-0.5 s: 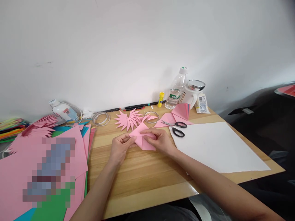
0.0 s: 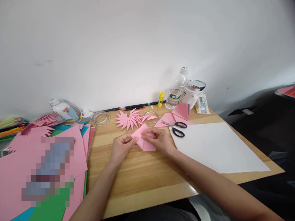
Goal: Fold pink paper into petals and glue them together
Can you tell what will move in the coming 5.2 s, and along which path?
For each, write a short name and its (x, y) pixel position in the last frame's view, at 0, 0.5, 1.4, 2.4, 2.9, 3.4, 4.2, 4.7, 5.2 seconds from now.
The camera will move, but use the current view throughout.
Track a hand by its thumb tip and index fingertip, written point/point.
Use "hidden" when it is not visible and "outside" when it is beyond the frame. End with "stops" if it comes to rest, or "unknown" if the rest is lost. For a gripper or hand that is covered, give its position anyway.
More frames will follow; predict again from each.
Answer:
pink origami paper square: (144, 138) (144, 138) (145, 139) (146, 142) (145, 141) (146, 140) (147, 138) (143, 144) (143, 154)
left hand: (140, 140)/(138, 139) (139, 139)/(137, 139) (139, 139)/(139, 141) (139, 138)/(141, 144) (143, 142)/(143, 149) (146, 145)/(144, 152) (146, 143)/(147, 148) (140, 141)/(139, 148) (140, 145)/(133, 154)
right hand: (143, 137)/(142, 136) (144, 139)/(142, 135) (143, 138)/(143, 136) (142, 140)/(142, 138) (143, 139)/(143, 136) (144, 137)/(144, 134) (146, 135)/(147, 130) (144, 138)/(145, 126) (142, 144)/(142, 141)

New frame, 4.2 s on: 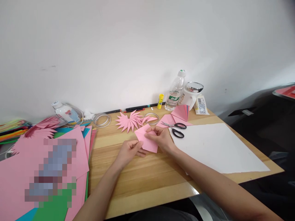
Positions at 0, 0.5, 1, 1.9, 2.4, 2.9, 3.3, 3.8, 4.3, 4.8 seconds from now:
pink origami paper square: (147, 139) (143, 145) (144, 155) (142, 159) (142, 156) (144, 152) (146, 150) (141, 146) (141, 148) (142, 151)
left hand: (146, 144)/(147, 149) (141, 142)/(139, 149) (141, 146)/(133, 154) (139, 149)/(134, 155) (139, 146)/(132, 153) (139, 146)/(143, 149) (142, 150)/(148, 141) (140, 142)/(142, 142) (141, 143)/(141, 146) (141, 143)/(142, 145)
right hand: (146, 136)/(147, 131) (144, 139)/(145, 127) (142, 145)/(142, 142) (145, 143)/(140, 141) (143, 141)/(142, 138) (145, 136)/(144, 132) (146, 134)/(144, 130) (143, 138)/(142, 133) (142, 139)/(144, 135) (142, 142)/(142, 138)

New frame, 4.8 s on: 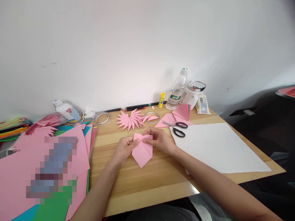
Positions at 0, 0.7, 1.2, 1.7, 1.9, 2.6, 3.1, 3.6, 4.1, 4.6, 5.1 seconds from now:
pink origami paper square: (142, 150) (142, 149) (146, 144) (146, 144) (144, 149) (145, 150) (135, 135) (138, 131) (139, 132) stops
left hand: (142, 142)/(143, 144) (142, 142)/(140, 146) (142, 142)/(144, 145) (143, 143)/(144, 143) (141, 139)/(143, 144) (141, 138)/(144, 141) (135, 133)/(137, 132) (140, 139)/(143, 134) (143, 141)/(146, 138) (142, 140)/(143, 138) (143, 141)/(143, 137)
right hand: (143, 141)/(143, 137) (142, 144)/(142, 138) (145, 141)/(146, 132) (145, 142)/(146, 132) (143, 145)/(143, 138) (144, 145)/(143, 138) (141, 153)/(137, 142) (143, 138)/(144, 139) (143, 137)/(145, 137) (143, 140)/(143, 136) (143, 140)/(142, 136)

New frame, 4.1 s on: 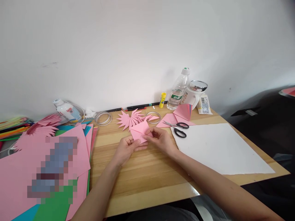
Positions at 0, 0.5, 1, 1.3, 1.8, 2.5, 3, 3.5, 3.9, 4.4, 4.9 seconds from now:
right hand: (144, 137)/(146, 137) (144, 140)/(143, 136) (144, 140)/(143, 136) (144, 139)/(144, 135) (143, 141)/(143, 137) (144, 141)/(143, 138) (143, 142)/(143, 139) (145, 140)/(146, 128) (146, 140)/(148, 124) (144, 145)/(142, 131) (142, 147)/(141, 133)

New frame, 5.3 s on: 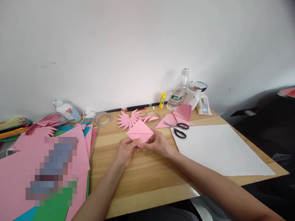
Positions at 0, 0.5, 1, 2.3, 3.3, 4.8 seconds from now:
pink origami paper square: (140, 133) (141, 130) (140, 130) (139, 133) (137, 138) (138, 138)
left hand: (144, 140)/(143, 140) (146, 142)/(145, 145) (145, 142)/(144, 144) (144, 143)/(142, 146) (136, 135)/(137, 136) (136, 135)/(136, 138)
right hand: (141, 147)/(142, 135) (143, 141)/(145, 134) (145, 140)/(145, 134) (147, 137)/(144, 131) (144, 144)/(143, 135) (145, 146)/(142, 137)

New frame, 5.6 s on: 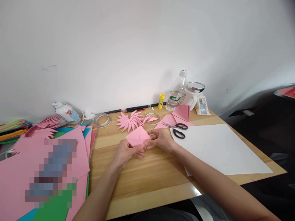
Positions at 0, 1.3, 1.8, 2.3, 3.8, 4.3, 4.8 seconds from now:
pink origami paper square: (138, 138) (142, 134) (143, 138) (145, 146) (143, 159) stops
left hand: (145, 146)/(144, 148) (144, 145)/(142, 149) (140, 138)/(140, 141) (142, 143)/(141, 144) (141, 171)/(143, 173) (141, 168)/(144, 169) (139, 170)/(142, 170)
right hand: (145, 146)/(142, 136) (146, 145)/(142, 136) (146, 148)/(143, 141) (144, 138)/(143, 131) (150, 170)/(149, 173) (150, 166)/(148, 169) (149, 164)/(145, 165)

